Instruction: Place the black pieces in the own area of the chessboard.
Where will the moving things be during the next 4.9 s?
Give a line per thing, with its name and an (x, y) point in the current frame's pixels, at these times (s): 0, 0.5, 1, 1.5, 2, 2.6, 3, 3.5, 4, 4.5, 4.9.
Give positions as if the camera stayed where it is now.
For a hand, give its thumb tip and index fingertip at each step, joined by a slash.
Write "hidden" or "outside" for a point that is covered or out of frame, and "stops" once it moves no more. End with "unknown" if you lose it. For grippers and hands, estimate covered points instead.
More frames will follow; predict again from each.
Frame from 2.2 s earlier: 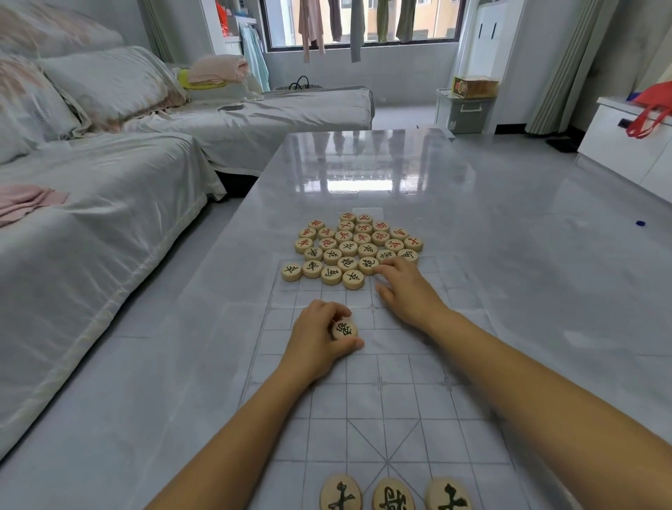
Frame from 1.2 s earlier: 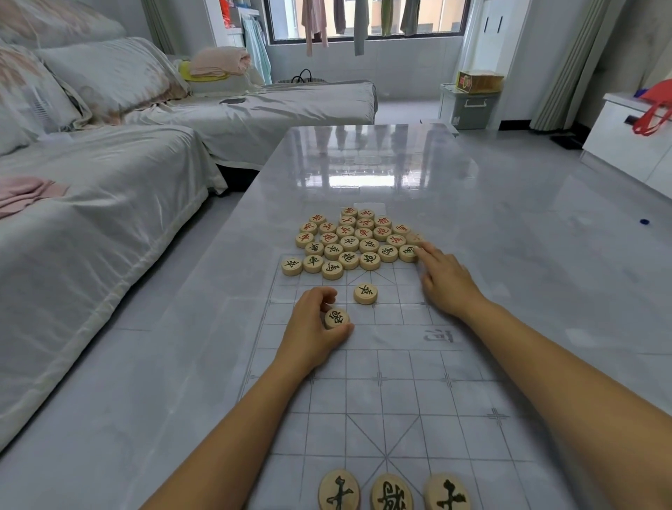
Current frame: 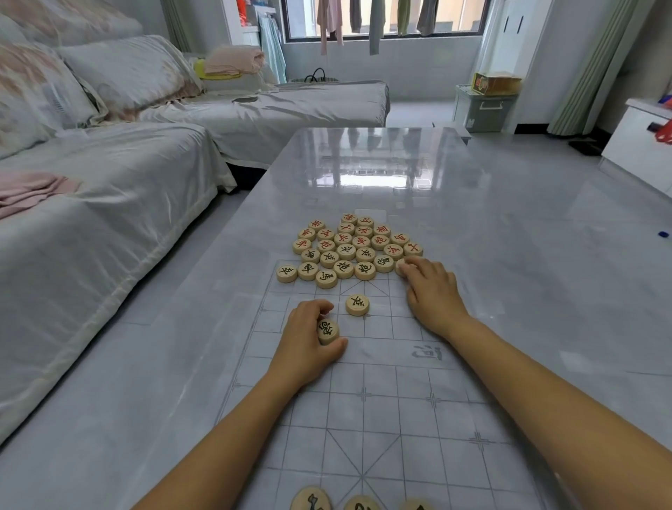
black elephant chess piece: (327, 330) (323, 344) (281, 471) (280, 473) (279, 475) (277, 479) (273, 493) (275, 498) (275, 498) hidden hidden
black elephant chess piece: (384, 263) (400, 319) (446, 470) (458, 482) (461, 502) outside outside outside outside hidden hidden
left hand: (345, 334)/(332, 299) (338, 352)/(333, 332) (290, 502)/(298, 457) outside/(320, 479) outside/(297, 442) (285, 506)/(291, 458) outside/(284, 487) (272, 431)/(272, 400) (299, 334)/(291, 335) (301, 323)/(290, 325) (316, 294)/(296, 262)
right hand: (409, 283)/(399, 260) (415, 337)/(392, 308) outside/(450, 506) outside/(450, 473) outside outside/(448, 480) outside (466, 461)/(461, 434) (456, 360)/(451, 352) (430, 324)/(427, 300) (408, 300)/(405, 258)

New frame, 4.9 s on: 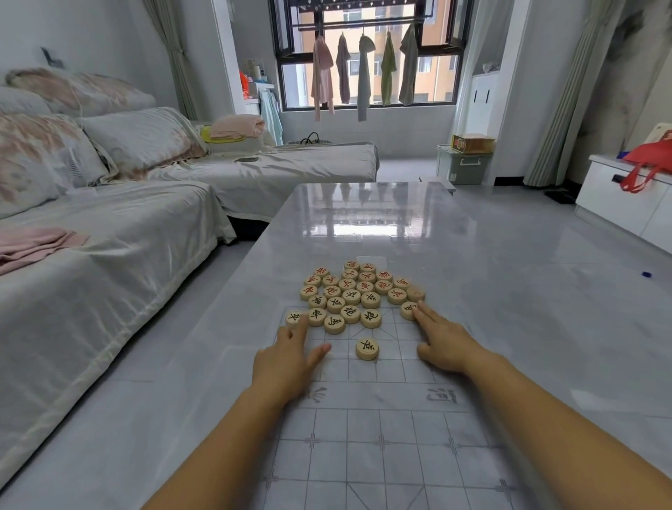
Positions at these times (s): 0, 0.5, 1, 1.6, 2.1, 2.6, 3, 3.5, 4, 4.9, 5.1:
black horse chess piece: (334, 324) (334, 324) (334, 324) (338, 334) (342, 342) (335, 418) (335, 418) (335, 418) (335, 418) (335, 418) (337, 423)
black horse chess piece: (410, 309) (411, 314) (421, 350) (425, 362) (425, 361) (425, 362) (424, 363) (424, 369) (422, 368) (464, 451) (469, 456)
black chariot chess piece: (317, 301) (317, 301) (317, 301) (322, 307) (326, 313) (321, 304) (317, 297) (317, 297) (330, 323) (327, 386) (327, 386)
black cannon chess piece: (351, 313) (351, 313) (351, 313) (351, 313) (363, 333) (371, 413) stops
black cannon chess piece: (371, 318) (371, 318) (371, 318) (371, 318) (371, 318) (371, 318) (383, 323) (394, 400) stops
black soldier chess piece: (294, 318) (296, 319) (305, 340) hidden hidden (306, 380) (306, 380) (306, 380) (306, 380) (272, 413) (273, 412)
black soldier chess piece: (335, 304) (335, 304) (335, 304) (338, 304) (348, 319) (346, 397) stops
black soldier chess piece: (352, 297) (352, 297) (352, 297) (352, 297) (352, 297) (352, 297) (351, 298) (359, 357) stops
black soldier chess piece: (371, 300) (371, 300) (371, 300) (371, 300) (371, 300) (371, 300) (371, 301) (382, 368) stops
left hand: (326, 339)/(305, 308) (308, 329)/(287, 307) (313, 344)/(301, 331) (340, 315)/(333, 295) (349, 338)/(344, 311) (329, 293)/(326, 281) (388, 325)/(383, 306) (375, 356)/(374, 322) (334, 335)/(336, 317) (277, 418)/(275, 381) (338, 425)/(333, 387)
right hand: (417, 344)/(410, 302) (420, 343)/(411, 308) (430, 371)/(421, 347) (425, 376)/(425, 366) (426, 374)/(425, 361) (425, 375)/(425, 363) (422, 376)/(416, 354) (421, 379)/(416, 364) (422, 374)/(419, 364) (465, 468)/(456, 455) (464, 478)/(461, 459)

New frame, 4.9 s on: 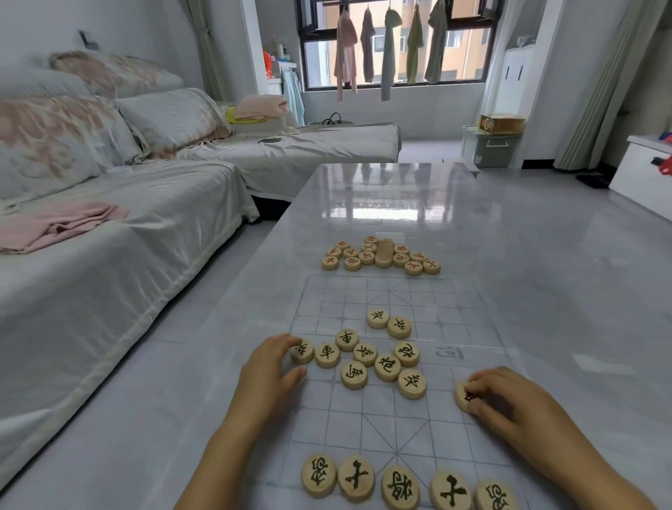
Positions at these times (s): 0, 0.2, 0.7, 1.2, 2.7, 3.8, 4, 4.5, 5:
black horse chess piece: (354, 374) (355, 374) (308, 398) (286, 427) (273, 460) (274, 469) stops
black horse chess piece: (467, 395) (471, 400) (516, 441) (526, 463) (542, 507) stops
black soldier chess piece: (399, 326) (399, 326) (399, 326) (399, 326) (399, 326) (399, 326) (399, 326) (399, 328) (418, 345)
left hand: (304, 361)/(302, 332) (356, 368)/(352, 338) (319, 404)/(331, 388) (290, 458)/(292, 421) (273, 486)/(285, 449) (294, 365)/(300, 334) (290, 368)/(301, 338) (283, 369)/(293, 341) (291, 360)/(318, 331)
right hand: (466, 408)/(459, 397) (465, 416)/(463, 400) (516, 454)/(506, 430) (521, 484)/(515, 435) outside/(530, 495) (445, 380)/(429, 339) (446, 390)/(424, 352) (421, 330)/(401, 310) (437, 351)/(412, 331)

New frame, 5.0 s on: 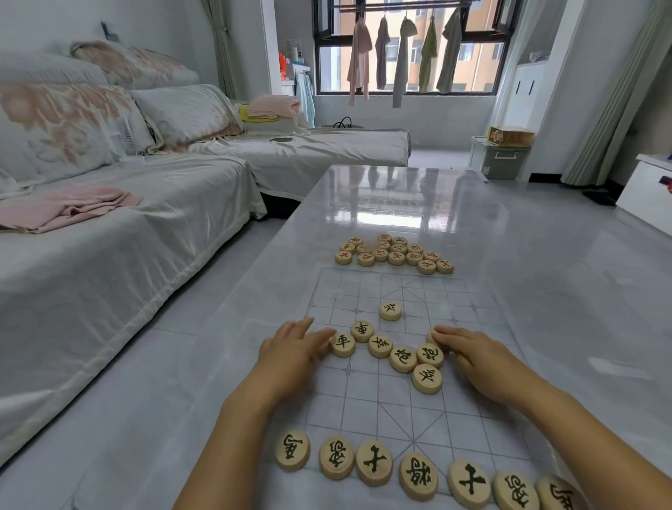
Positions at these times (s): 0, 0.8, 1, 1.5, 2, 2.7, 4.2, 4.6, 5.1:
black chariot chess piece: (342, 344) (322, 370) (302, 378) (261, 411) (248, 423) (251, 446) stops
black chariot chess piece: (361, 330) (460, 327) (505, 354) (568, 445) (576, 450) (600, 488) (607, 506) stops
black soldier chess piece: (435, 338) (476, 348) (494, 390) stops
left hand: (307, 346)/(334, 320) (308, 368)/(333, 355) (288, 371)/(311, 358) (254, 388)/(269, 376) (244, 441)/(267, 403) (261, 467)/(260, 433) (246, 471)/(266, 436) (247, 472)/(266, 433) (300, 376)/(299, 352)
right hand: (453, 346)/(427, 325) (472, 329)/(450, 318) (531, 368)/(500, 350) (593, 448)/(566, 424) (568, 467)/(557, 425) outside/(588, 473) outside/(587, 488) outside/(584, 481) (544, 398)/(519, 371)

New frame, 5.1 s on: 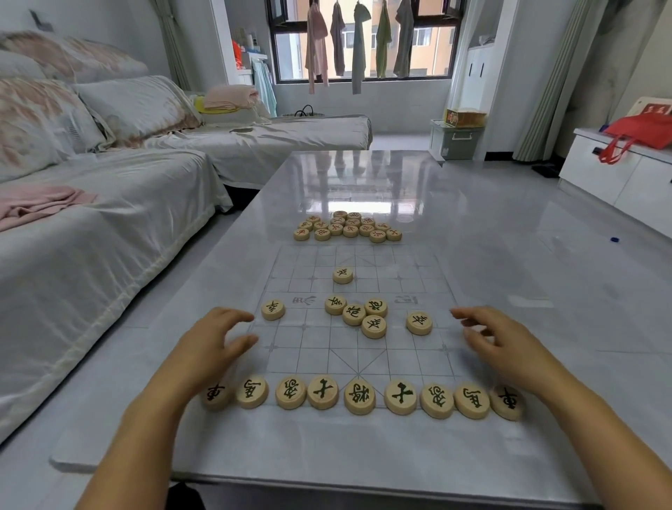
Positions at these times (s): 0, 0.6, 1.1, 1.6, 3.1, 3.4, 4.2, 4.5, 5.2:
black cannon chess piece: (354, 313) (342, 327) (332, 339) (307, 342) (291, 342) (290, 342) (288, 342) (283, 343) (266, 341)
black cannon chess piece: (376, 307) (378, 305) (369, 338) (410, 336) (433, 340) (456, 335) (449, 345) stops
black soldier chess piece: (374, 326) (390, 321) (402, 313) (414, 305) stops
left hand: (256, 332)/(256, 313) (374, 316)/(388, 292) (342, 332)/(357, 309) (314, 347)/(311, 321) (292, 344)/(288, 330) (290, 344)/(294, 323) (289, 342)/(291, 323) (279, 345)/(283, 318) (263, 341)/(269, 327)
right hand: (462, 326)/(444, 308) (392, 334)/(378, 310) (392, 312)/(383, 284) (407, 341)/(398, 314) (427, 344)/(420, 318) (453, 342)/(449, 321) (436, 356)/(441, 333) stops

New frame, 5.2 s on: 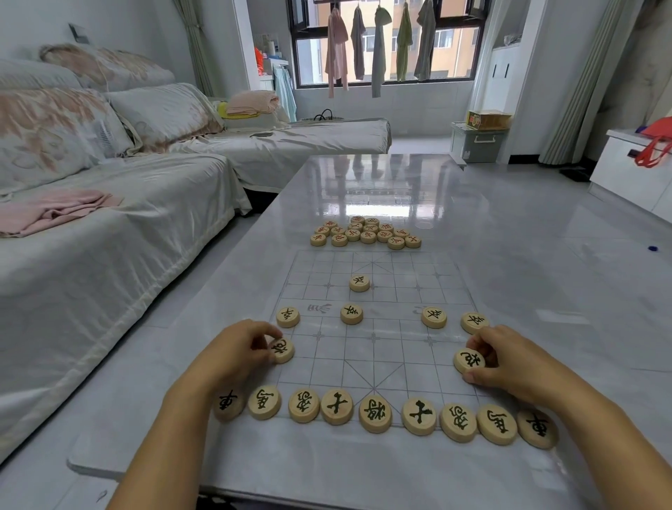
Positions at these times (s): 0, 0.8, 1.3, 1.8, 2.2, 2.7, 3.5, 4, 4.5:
black soldier chess piece: (434, 318) (434, 318) (434, 318) (434, 318) (434, 318) (435, 319) (422, 336) stops
black soldier chess piece: (474, 322) (474, 322) (474, 322) (474, 322) (492, 328) (506, 333) (500, 339) (519, 324) (510, 326)
left hand: (277, 349)/(284, 334) (284, 360)/(291, 332) (285, 355)/(284, 333) (309, 309)/(313, 296) (386, 321)/(393, 304) (423, 333)/(443, 310) (406, 345)/(423, 327) (416, 345)/(431, 326) (418, 349)/(433, 329)
right hand: (456, 372)/(463, 351) (461, 376)/(462, 344) (460, 372)/(461, 343) (508, 321)/(494, 305) (507, 327)/(487, 309) (497, 333)/(499, 316) (495, 343)/(495, 317) (509, 325)/(517, 309) (502, 326)/(510, 309)

